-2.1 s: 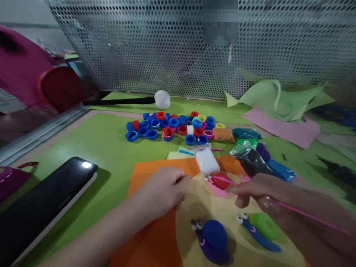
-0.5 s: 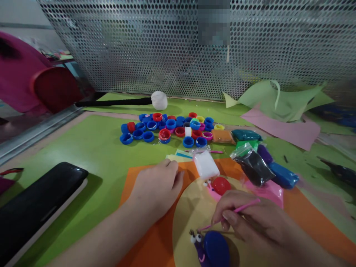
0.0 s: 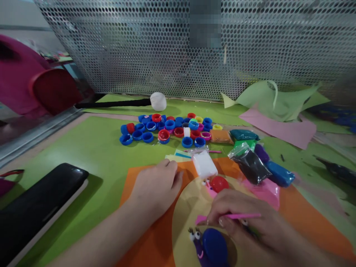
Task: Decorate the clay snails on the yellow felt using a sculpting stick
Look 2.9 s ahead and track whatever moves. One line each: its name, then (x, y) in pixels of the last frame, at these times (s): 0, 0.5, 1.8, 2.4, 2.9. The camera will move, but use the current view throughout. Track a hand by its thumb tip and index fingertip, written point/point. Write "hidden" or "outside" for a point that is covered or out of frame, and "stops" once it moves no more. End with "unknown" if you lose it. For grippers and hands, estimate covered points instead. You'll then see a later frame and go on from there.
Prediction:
pink sculpting stick: (229, 217) (231, 230) (233, 231) (234, 233) (236, 233)
right hand: (219, 214)/(212, 231) (219, 228)/(209, 240) (225, 231)/(216, 248) (226, 232)/(215, 249) (228, 231)/(214, 246)

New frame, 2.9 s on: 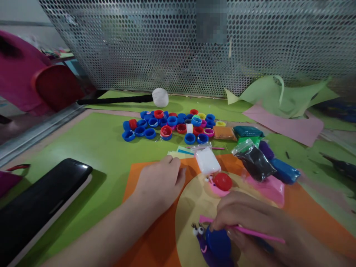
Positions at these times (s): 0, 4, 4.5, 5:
pink sculpting stick: (241, 229) (241, 222) stops
left hand: (179, 167)/(175, 176) (188, 215)/(203, 176) (188, 215)/(204, 182) (186, 214)/(204, 182)
right hand: (233, 227)/(219, 241) (230, 220)/(217, 229) (232, 219)/(220, 226) (231, 220)/(219, 230)

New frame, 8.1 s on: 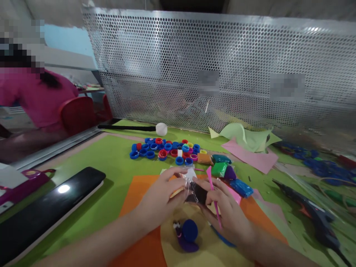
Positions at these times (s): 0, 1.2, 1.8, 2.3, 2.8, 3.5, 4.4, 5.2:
bag of black clay: (196, 192) (199, 187) (202, 187) stops
left hand: (186, 189)/(186, 196) (173, 167)/(180, 181) (181, 182)/(184, 200) (178, 190)/(178, 212) (187, 198)/(182, 206) (196, 215)/(189, 206) (185, 191)/(182, 204) (194, 202)/(192, 200)
right hand: (206, 200)/(208, 208) (203, 196)/(208, 197) stops

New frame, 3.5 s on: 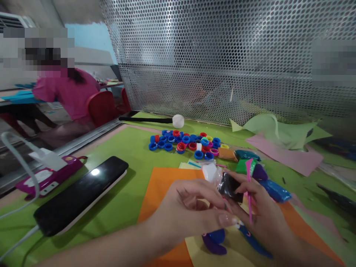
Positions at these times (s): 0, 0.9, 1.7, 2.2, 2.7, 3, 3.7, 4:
left hand: (237, 223)/(228, 212) (222, 192)/(215, 205) (232, 206)/(228, 203) (234, 207)/(229, 199) (250, 264)/(259, 220) outside outside outside/(271, 233)

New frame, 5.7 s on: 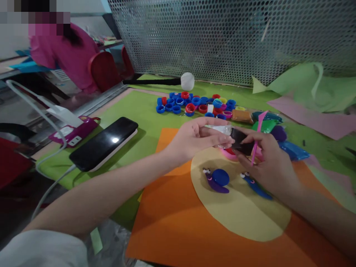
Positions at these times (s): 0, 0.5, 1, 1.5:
left hand: (229, 137)/(228, 126) (223, 131)/(230, 127) (239, 154)/(234, 121) (238, 148)/(228, 109)

